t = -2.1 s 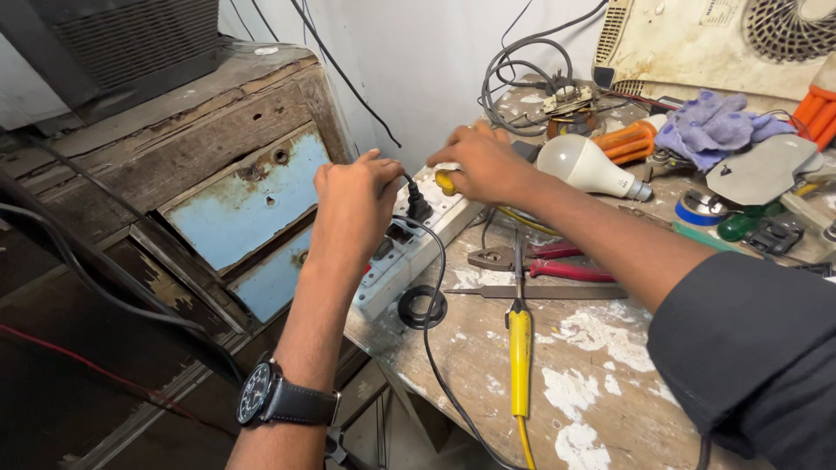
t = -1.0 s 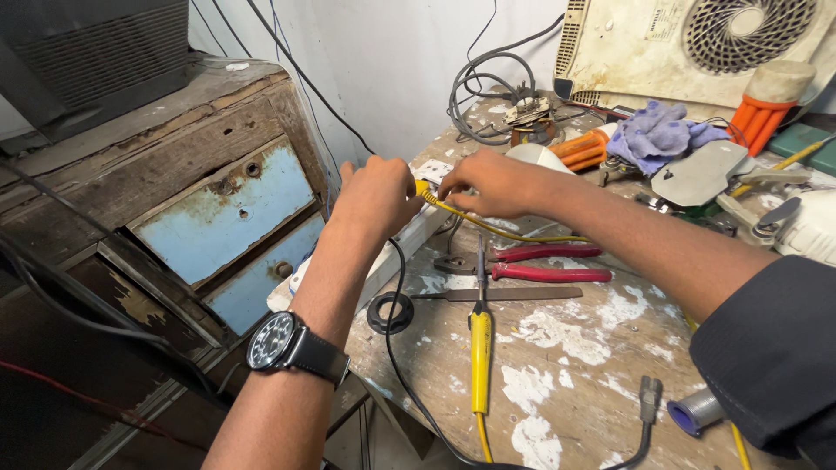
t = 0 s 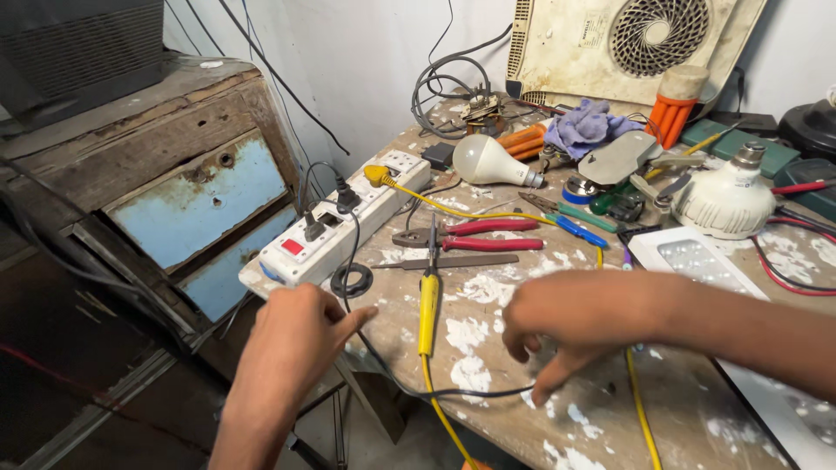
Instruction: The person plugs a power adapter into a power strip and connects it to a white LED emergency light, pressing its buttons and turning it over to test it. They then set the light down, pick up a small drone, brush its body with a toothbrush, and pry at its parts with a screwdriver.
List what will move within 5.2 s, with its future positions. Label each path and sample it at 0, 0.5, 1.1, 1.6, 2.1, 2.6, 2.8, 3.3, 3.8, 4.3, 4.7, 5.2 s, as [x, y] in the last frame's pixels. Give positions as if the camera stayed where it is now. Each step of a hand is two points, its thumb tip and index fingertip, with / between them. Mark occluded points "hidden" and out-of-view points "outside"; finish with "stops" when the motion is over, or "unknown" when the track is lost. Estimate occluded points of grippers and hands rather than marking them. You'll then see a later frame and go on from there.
dark grey power cord: [418, 393] [423, 370] [450, 351] [469, 333] [483, 300] [477, 319] [476, 327] [474, 334] [473, 338] [483, 354] [443, 380] [437, 367]
left hand: [370, 315]/[338, 326] [360, 311]/[362, 325] [359, 282]/[378, 281] [370, 282]/[389, 280] [384, 289]/[402, 275] [378, 289]/[384, 262] [378, 286]/[386, 263] [371, 279]/[391, 274] [374, 284]/[396, 277] [415, 277]/[400, 249] [692, 338]/[678, 342] [616, 261]/[620, 269]
right hand: [546, 396]/[536, 357] [547, 361]/[546, 349] [601, 387]/[602, 364] [618, 384]/[617, 359] [649, 311]/[633, 294] [631, 358]/[611, 337] [621, 359]/[616, 347] [617, 365]/[615, 355] [621, 369]/[613, 355] [634, 376]/[631, 367] [621, 422]/[610, 403] [717, 313]/[737, 263]

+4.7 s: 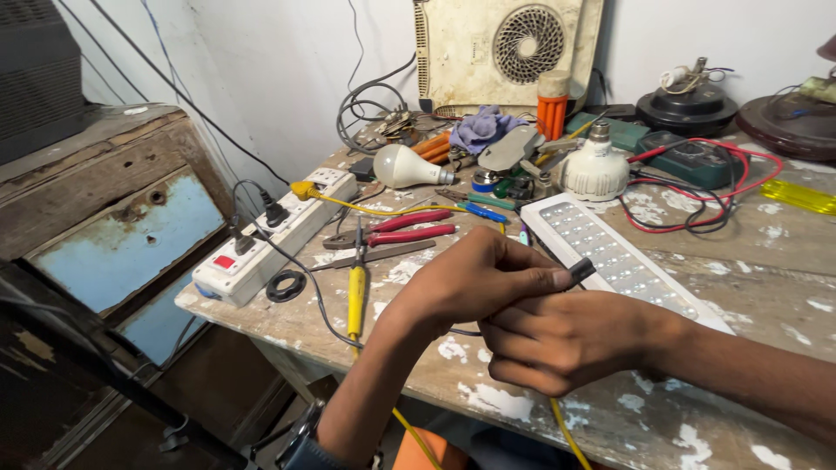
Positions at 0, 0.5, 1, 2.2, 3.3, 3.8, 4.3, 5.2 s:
dark grey power cord: [361, 345] [361, 344] [362, 346] [371, 307] [363, 302] [361, 298] [359, 315] [367, 315]
white LED emergency light: [623, 268] [623, 268] [622, 276] [603, 212] [603, 209] [603, 209] [600, 207] [620, 210]
left hand: [559, 275]/[558, 285] [508, 230]/[517, 239] [511, 250]/[513, 260] [521, 190]/[519, 179] [514, 184]/[517, 175] [508, 188]/[511, 179] [493, 194]/[496, 186] [235, 226]/[243, 202]
right hand: [522, 360]/[510, 345] [591, 260]/[599, 217] [580, 287]/[607, 218] [612, 219]/[589, 206] [593, 230]/[575, 208] [577, 239]/[570, 191] [569, 242]/[560, 183] [635, 214]/[607, 203]

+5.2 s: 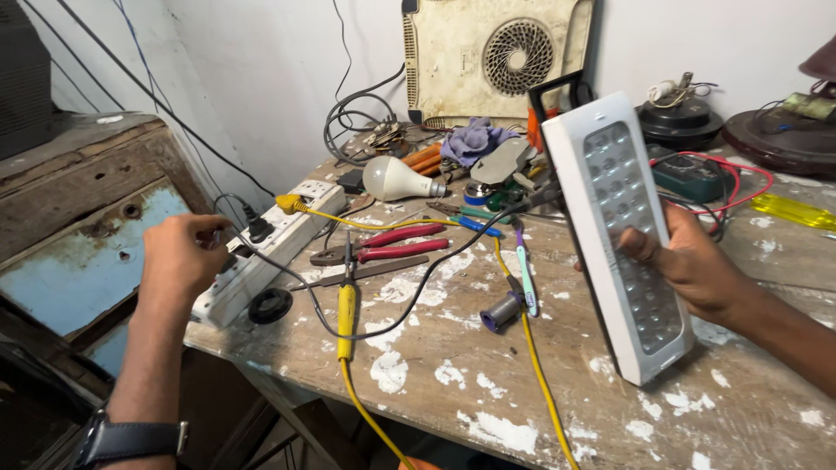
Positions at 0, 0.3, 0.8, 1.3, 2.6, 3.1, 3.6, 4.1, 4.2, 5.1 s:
dark grey power cord: [355, 337] [361, 340] [361, 338] [361, 343] [361, 347] [365, 354] [365, 351] [357, 367] [349, 379] [294, 413]
white LED emergency light: [622, 238] [622, 236] [622, 240] [620, 242] [618, 241] [617, 243] [622, 241] [600, 252] [584, 255] [544, 280]
left hand: [215, 245]/[224, 219] [218, 240]/[210, 223] [205, 238]/[202, 224] [207, 235]/[206, 222] [210, 234]/[207, 223] [214, 241]/[208, 229] [216, 244]/[207, 232] [203, 231]/[197, 216] [261, 233]/[254, 221] [445, 279]/[436, 255]
right hand: [633, 239]/[603, 226] [634, 242]/[608, 225] [625, 249]/[612, 228] [620, 258]/[608, 227] [616, 260]/[604, 230] [614, 265]/[604, 234] [620, 264]/[614, 228] [597, 267]/[585, 235] [584, 271]/[568, 225] [527, 276]/[506, 232]

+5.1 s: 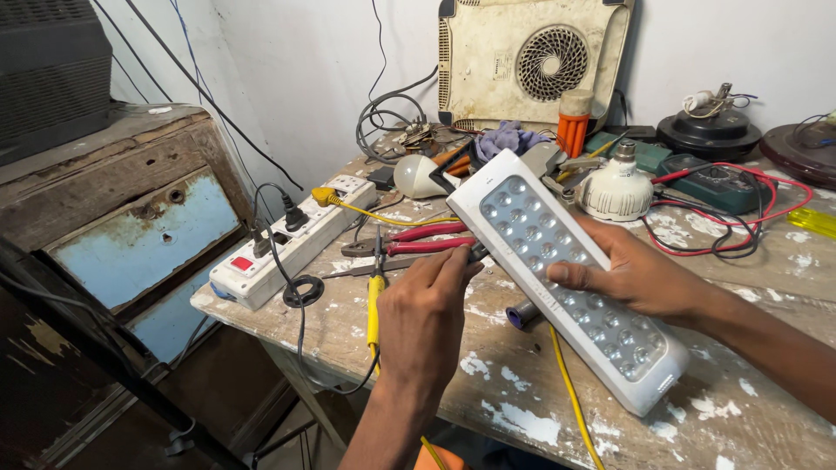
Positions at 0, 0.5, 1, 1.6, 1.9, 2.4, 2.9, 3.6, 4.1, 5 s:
dark grey power cord: [327, 388] [336, 383] [341, 360] [368, 351] [370, 347] [379, 344] [373, 356] stops
white LED emergency light: [568, 279] [561, 285] [550, 279] [566, 280] [564, 284] [577, 274] [591, 260] [596, 259] [606, 254] [597, 245]
left hand: [472, 272]/[464, 249] [471, 258]/[460, 243] [511, 304]/[494, 243] [543, 276]/[498, 209] [541, 277]/[499, 215] [571, 276]/[524, 211] [600, 269]/[530, 196] [605, 272]/[527, 195] [591, 269]/[544, 201] [558, 254]/[551, 231]
right hand: [552, 274]/[532, 232] [567, 268]/[541, 224] [561, 315]/[559, 203] [595, 231]/[544, 222] [585, 235]/[537, 262] [612, 218]/[575, 260] [631, 193]/[566, 206] [642, 189]/[560, 203] [663, 202]/[585, 197] [616, 217]/[592, 227]

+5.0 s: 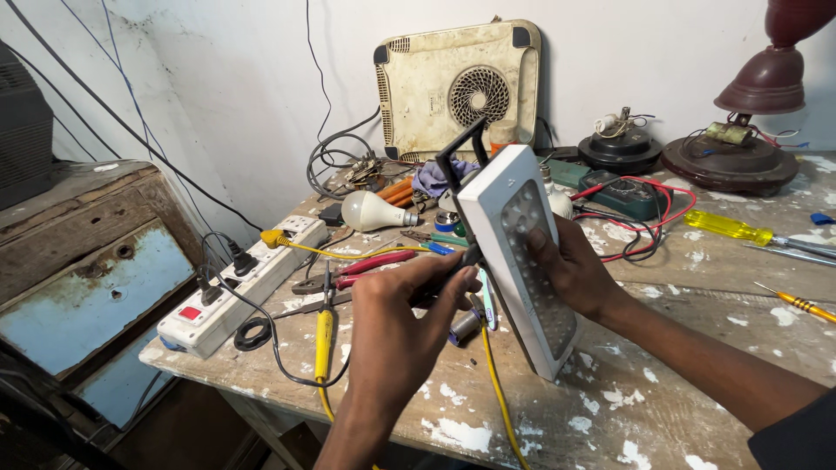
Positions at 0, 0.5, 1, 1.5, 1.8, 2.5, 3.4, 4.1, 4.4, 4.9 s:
dark grey power cord: [308, 383] [311, 381] [309, 388] [310, 392] [315, 384] [313, 382] [305, 401] [259, 429] [262, 442] [257, 428]
white LED emergency light: [522, 261] [518, 261] [520, 264] [514, 266] [514, 264] [566, 205] [565, 293] [562, 305] [567, 301] [576, 279]
left hand: [470, 275]/[465, 254] [468, 268]/[457, 246] [495, 275]/[466, 267] [468, 268]/[454, 267] [466, 264]/[460, 261] [440, 283]/[423, 264] [397, 328]/[423, 304] [341, 305]/[363, 308] [361, 324]/[369, 325] [347, 317]/[356, 328]
right hand: [532, 235]/[519, 244] [526, 238]/[510, 242] [528, 240]/[514, 243] [512, 246]/[509, 233] [511, 242]/[509, 233] [571, 194]/[567, 198] [504, 255]/[509, 255] [502, 307]/[523, 269] [503, 299]/[523, 273] [427, 324]/[436, 308]

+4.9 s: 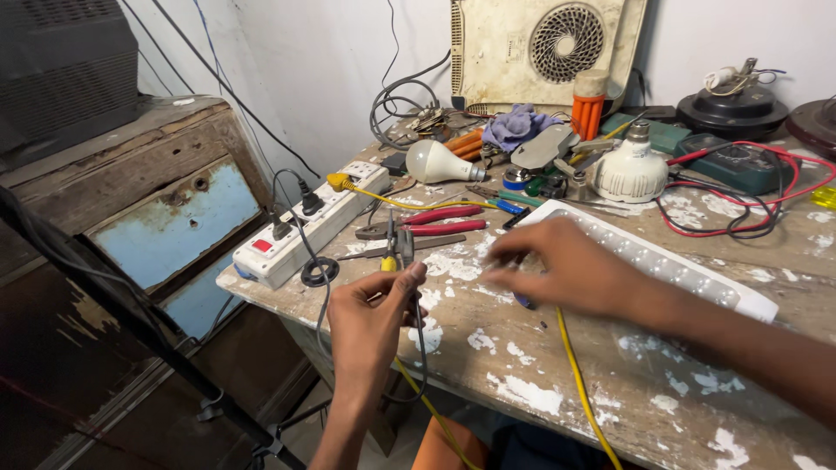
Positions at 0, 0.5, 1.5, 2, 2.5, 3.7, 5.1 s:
dark grey power cord: [327, 362] [357, 327] [370, 273] [368, 275] [375, 270] [302, 246] [412, 248]
left hand: [417, 267]/[422, 280] [296, 235]/[297, 230] [281, 235]/[274, 219] [287, 223]/[280, 218] [282, 221]/[277, 215] [187, 183]/[195, 167] [253, 134]/[297, 140]
right hand: [496, 284]/[504, 269] [368, 217]/[364, 219] [293, 298]/[291, 280] [304, 294]/[302, 284] [311, 285]/[302, 278] [235, 110]/[239, 98] [354, 108]/[347, 116]

